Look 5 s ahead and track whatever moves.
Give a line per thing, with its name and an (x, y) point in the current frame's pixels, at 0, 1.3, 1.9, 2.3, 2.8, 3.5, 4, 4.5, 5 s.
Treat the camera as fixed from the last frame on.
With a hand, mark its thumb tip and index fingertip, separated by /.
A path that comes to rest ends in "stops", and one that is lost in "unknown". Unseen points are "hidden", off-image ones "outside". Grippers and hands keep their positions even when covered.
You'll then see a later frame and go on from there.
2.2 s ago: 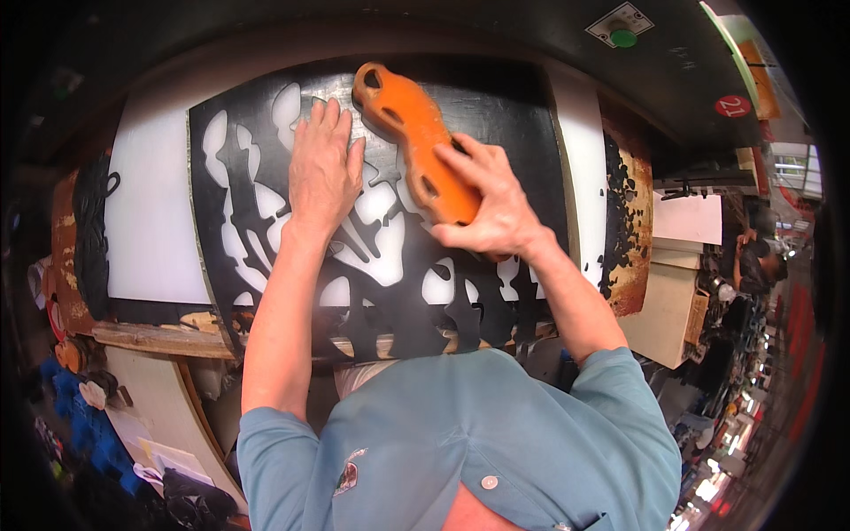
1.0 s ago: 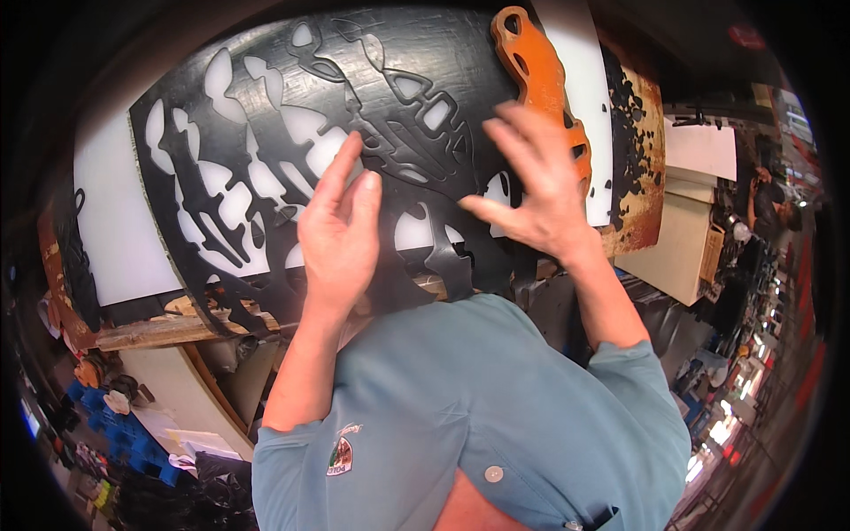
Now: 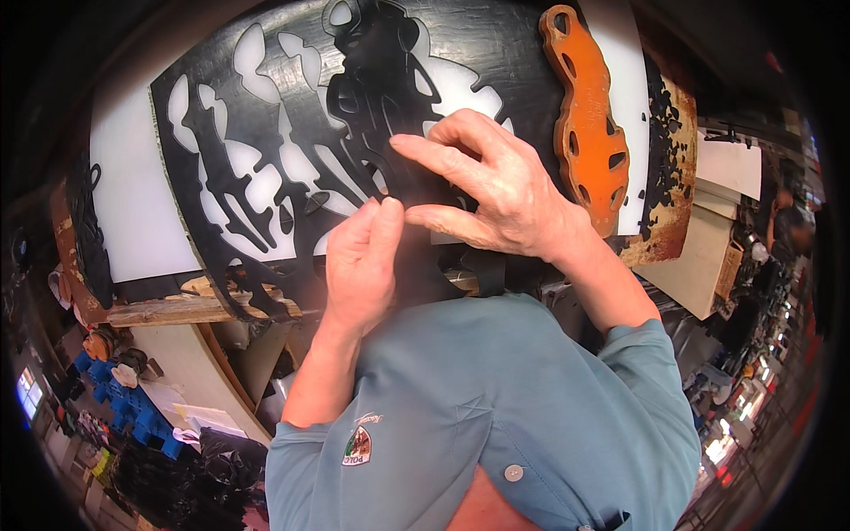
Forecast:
black sheet with cutouts: (339, 166) (339, 166) (339, 166) (339, 166) (348, 162) (341, 160) (338, 162) (349, 153) (329, 148)
black cut-out shoe piece: (385, 113) (376, 121) (367, 113) (361, 135) (357, 176) (298, 225) (219, 313) (49, 231) hidden
left hand: (390, 206)/(418, 228) (357, 208)/(372, 192) (381, 211)/(390, 201) (345, 217)/(370, 211) (338, 241)/(352, 243) (254, 294)/(268, 303) (179, 333)/(197, 343) (23, 276)/(34, 259) (88, 280)/(87, 290)
right hand: (419, 215)/(406, 139) (452, 120)/(450, 101) (378, 170)/(376, 153) (397, 214)/(396, 148) outside/(558, 10) (431, 82)/(442, 50) (348, 18)/(355, 18) (365, 12)/(370, 11) (370, 8)/(377, 13)

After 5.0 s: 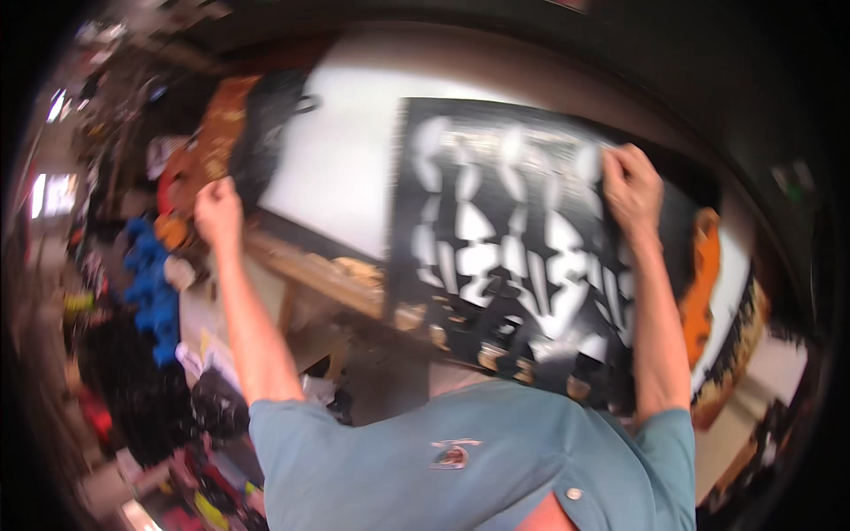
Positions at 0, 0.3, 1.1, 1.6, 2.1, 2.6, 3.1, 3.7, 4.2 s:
orange cutting die: (701, 281) (701, 281) (722, 301) (671, 242) (672, 250) (680, 260) hidden hidden (675, 297)
black sheet with cutouts: (531, 239) (561, 253) (576, 274) (573, 264) (565, 271) (556, 273) (553, 304) (564, 315) (552, 311)
sliding press table with white cutting board: (498, 219) (498, 219) (498, 219) (498, 219) (498, 219) (526, 217) (537, 221) (552, 246) (540, 257)
left hand: (224, 177)/(213, 183) (531, 182)/(525, 150) (633, 239)/(632, 188) (629, 233)/(632, 191) (632, 221)/(633, 182) (560, 358)/(559, 363) (567, 341)/(558, 343) (574, 338)/(565, 336) (568, 352)/(559, 354)
right hand: (609, 154)/(609, 159) (620, 155)/(616, 149) (691, 356)/(726, 317) (648, 302)/(686, 254) (650, 319)/(702, 282) (653, 305)/(704, 281) (705, 364)/(708, 364) (658, 351)/(662, 355) (655, 362)/(661, 360)

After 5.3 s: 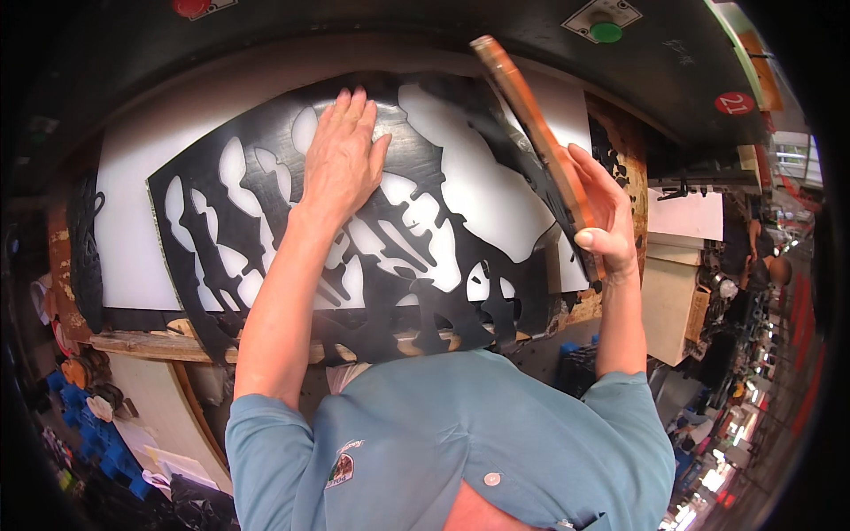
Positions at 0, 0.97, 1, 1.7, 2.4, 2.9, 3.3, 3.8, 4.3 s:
orange cutting die: (545, 153) (572, 200) stops
black sheet with cutouts: (365, 226) (365, 226) (365, 226) (365, 226) (365, 226) (365, 226) (357, 229) (359, 238) (353, 239)
black cut-out shoe piece: (525, 159) (474, 187) (474, 187) (455, 187) (434, 194) (426, 194) (401, 237) (349, 234) (239, 285)
left hand: (382, 136)/(367, 101) (453, 230)/(444, 224) (453, 231)/(444, 225) (439, 252)/(445, 263) (409, 259)/(428, 257) (420, 268)/(429, 265) (356, 275)/(365, 283) (299, 277)/(313, 277) (180, 326)/(192, 331)
right hand: (582, 234)/(563, 145) (508, 257)/(531, 215) (505, 255)/(525, 217) (464, 272)/(471, 244) (432, 282)/(442, 219) (438, 269)/(434, 243) (519, 147)/(509, 171) (599, 134)/(582, 144) (510, 183)/(510, 188)

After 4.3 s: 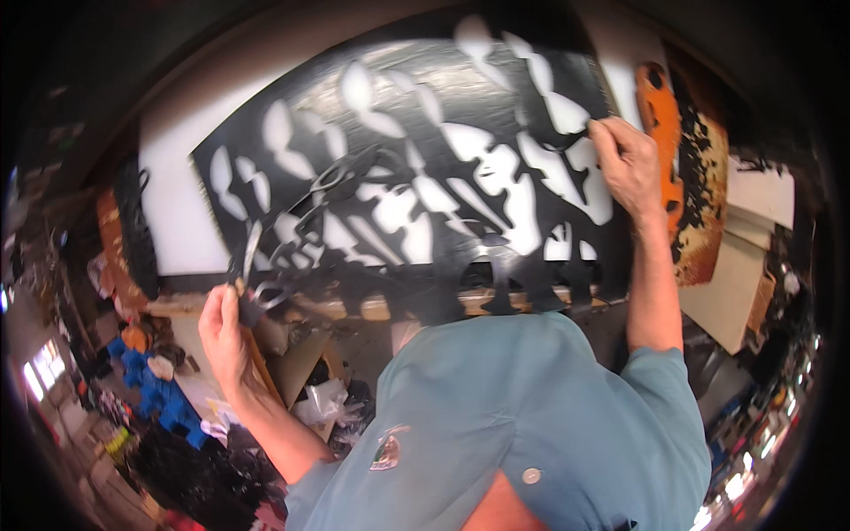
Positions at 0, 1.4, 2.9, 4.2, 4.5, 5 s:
orange cutting die: (661, 139) (661, 139) (700, 191) (542, 168) stops
black sheet with cutouts: (418, 186) (424, 167) (441, 160) (427, 173) stops
left hand: (228, 286)/(242, 290) (183, 207)/(180, 192) (265, 183)/(242, 160) stops
right hand: (595, 128)/(595, 134) (602, 114)/(608, 132) (725, 215)/(676, 165) (665, 115)/(671, 97) (586, 74)/(583, 54) (668, 154)/(672, 135)

